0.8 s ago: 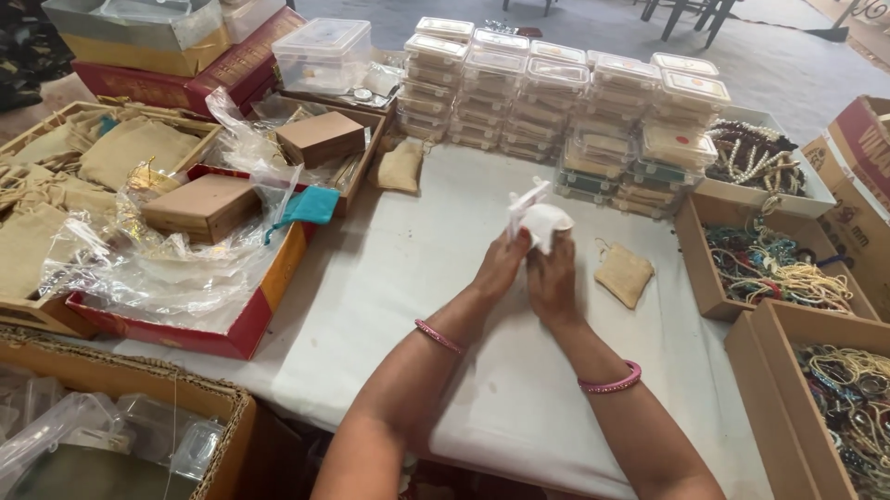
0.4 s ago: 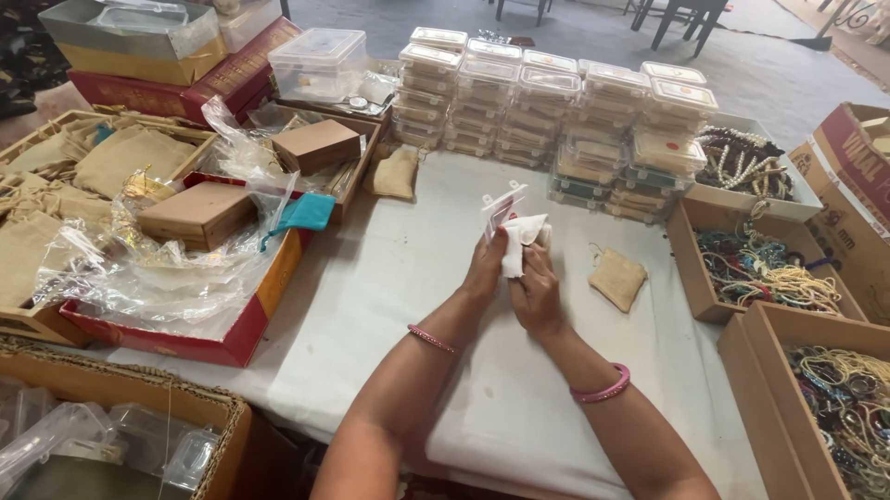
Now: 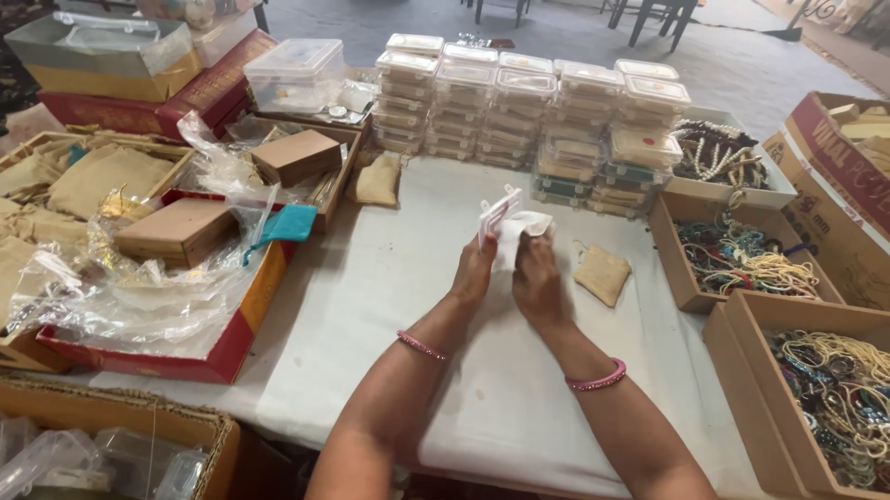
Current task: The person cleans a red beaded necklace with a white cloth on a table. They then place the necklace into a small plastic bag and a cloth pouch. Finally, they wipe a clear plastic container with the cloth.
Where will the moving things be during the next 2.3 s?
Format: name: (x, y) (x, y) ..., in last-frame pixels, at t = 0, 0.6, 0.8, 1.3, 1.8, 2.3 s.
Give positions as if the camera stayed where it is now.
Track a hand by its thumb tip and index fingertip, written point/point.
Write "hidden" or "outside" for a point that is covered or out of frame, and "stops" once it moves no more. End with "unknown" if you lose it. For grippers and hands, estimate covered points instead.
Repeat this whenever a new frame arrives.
white cloth: (520, 233) (522, 243) (541, 230) (554, 226) (522, 237) (552, 230)
small clear plastic container with red label: (495, 217) (528, 218) (511, 241) (517, 242) (505, 220) (506, 226)
left hand: (487, 237)/(505, 212) (518, 261)/(518, 243) (519, 263)/(521, 232) (515, 265)/(523, 230) (517, 260)/(520, 228) (509, 256)/(511, 219)
right hand: (519, 258)/(516, 237) (510, 261)/(507, 247) (532, 249)/(535, 226) (539, 249)/(546, 224) (517, 263)/(507, 252) (549, 252)/(538, 234)

